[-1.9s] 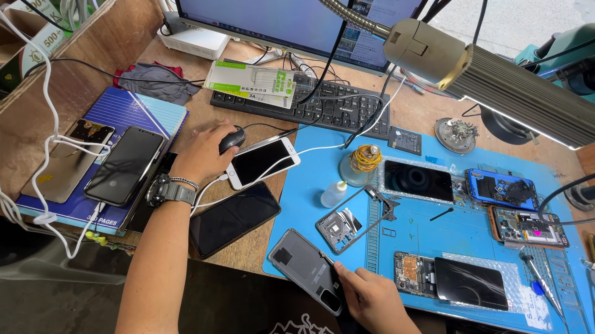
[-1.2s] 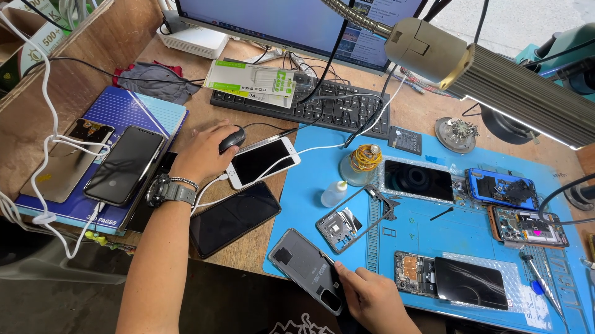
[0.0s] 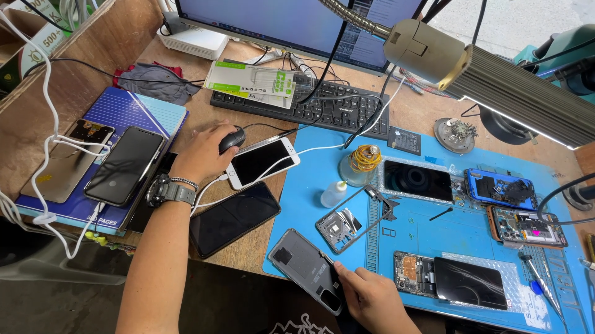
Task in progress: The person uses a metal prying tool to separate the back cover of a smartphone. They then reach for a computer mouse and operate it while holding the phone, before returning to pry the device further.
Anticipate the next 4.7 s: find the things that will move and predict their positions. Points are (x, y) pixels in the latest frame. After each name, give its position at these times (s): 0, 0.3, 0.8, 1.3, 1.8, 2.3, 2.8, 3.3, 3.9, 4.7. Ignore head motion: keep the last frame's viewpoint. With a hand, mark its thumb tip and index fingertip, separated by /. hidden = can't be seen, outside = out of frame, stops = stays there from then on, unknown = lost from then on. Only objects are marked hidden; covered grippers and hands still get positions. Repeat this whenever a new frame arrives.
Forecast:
black computer mouse: (231, 140) (230, 140) (220, 133) (220, 133) (222, 142) stops
left hand: (234, 150)/(235, 131) (234, 150)/(235, 132) (225, 142)/(224, 118) (228, 140)/(225, 122) (225, 152)/(229, 128) (229, 150)/(237, 127) (225, 152)/(234, 129) (223, 152)/(230, 129) stops

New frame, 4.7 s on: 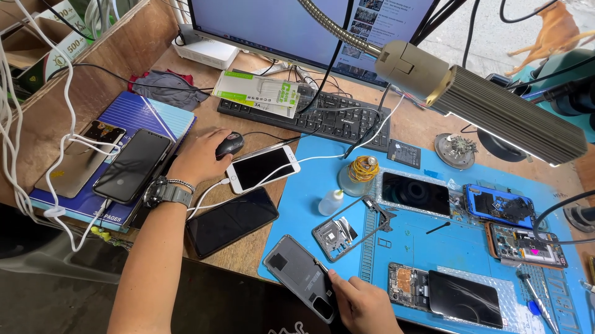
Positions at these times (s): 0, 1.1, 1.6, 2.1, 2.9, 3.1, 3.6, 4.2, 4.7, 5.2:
metal prying tool: (327, 272) (326, 271) (327, 269) (331, 272) (352, 292) (365, 304) (388, 325) outside outside (347, 290)
left hand: (230, 156)/(232, 131) (279, 208)/(295, 186) unknown
right hand: (335, 291)/(328, 270) (337, 291)/(329, 267) (340, 285)/(330, 276) (342, 288)/(335, 276) (358, 300)/(347, 284) (370, 312)/(358, 294) outside/(383, 317) outside outside (362, 310)/(351, 300)

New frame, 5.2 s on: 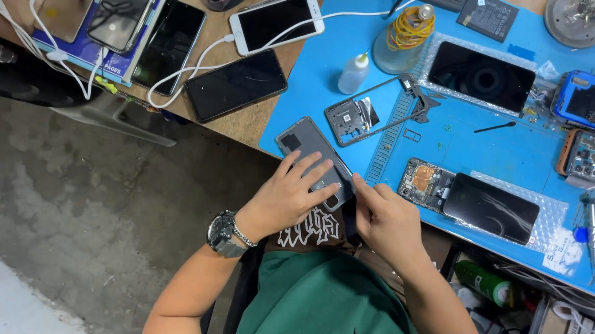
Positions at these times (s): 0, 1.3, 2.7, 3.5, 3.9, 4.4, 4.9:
metal prying tool: (351, 174) (347, 169) (340, 160) (344, 164) stops
left hand: (316, 198)/(340, 182) (329, 186)/(342, 169) stops
right hand: (363, 196)/(354, 185) (356, 193)/(348, 175) (350, 183)/(343, 166) (353, 182)/(345, 170) (356, 185)/(348, 174) (354, 183)/(349, 169) (352, 184)/(345, 169)

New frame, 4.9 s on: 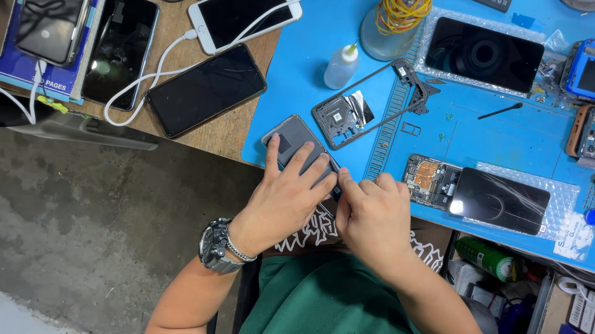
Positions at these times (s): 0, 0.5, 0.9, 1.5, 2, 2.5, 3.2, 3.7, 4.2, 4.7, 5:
metal prying tool: (338, 170) (343, 168) (334, 163) (331, 159) (334, 162) (332, 160) (335, 167) (335, 165) (335, 165) (335, 163) (329, 152)
right hand: (349, 192)/(340, 176) (353, 186)/(343, 173) (345, 189)/(338, 167) (342, 182)/(334, 164) (347, 185)/(337, 167) (346, 185)/(336, 167) (347, 190)/(339, 172) (347, 192)/(338, 172) (349, 187)/(339, 171) (347, 186)/(337, 170) (343, 177)/(334, 161)

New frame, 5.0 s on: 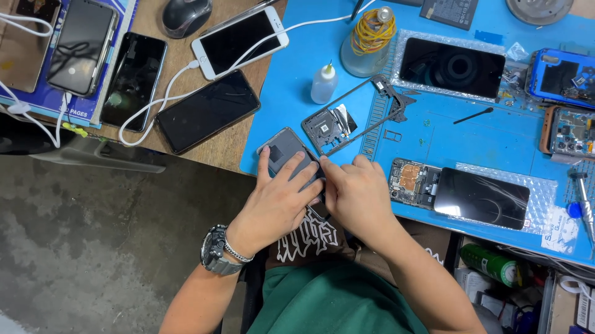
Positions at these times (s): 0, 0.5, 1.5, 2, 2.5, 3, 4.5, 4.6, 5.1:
metal prying tool: (318, 160) (318, 163) (323, 168) (331, 173) (319, 175) (320, 175) (308, 162) stops
left hand: (315, 199)/(326, 181) (314, 199)/(327, 181) (312, 199)/(327, 179) (294, 193)/(316, 183) (292, 190)/(315, 183) stops
right hand: (332, 181)/(323, 167) (331, 185)/(322, 170) (334, 191)/(324, 174) (343, 194)/(333, 178) (331, 198)/(322, 181) (330, 202)/(323, 181) (320, 184)/(312, 169) stops

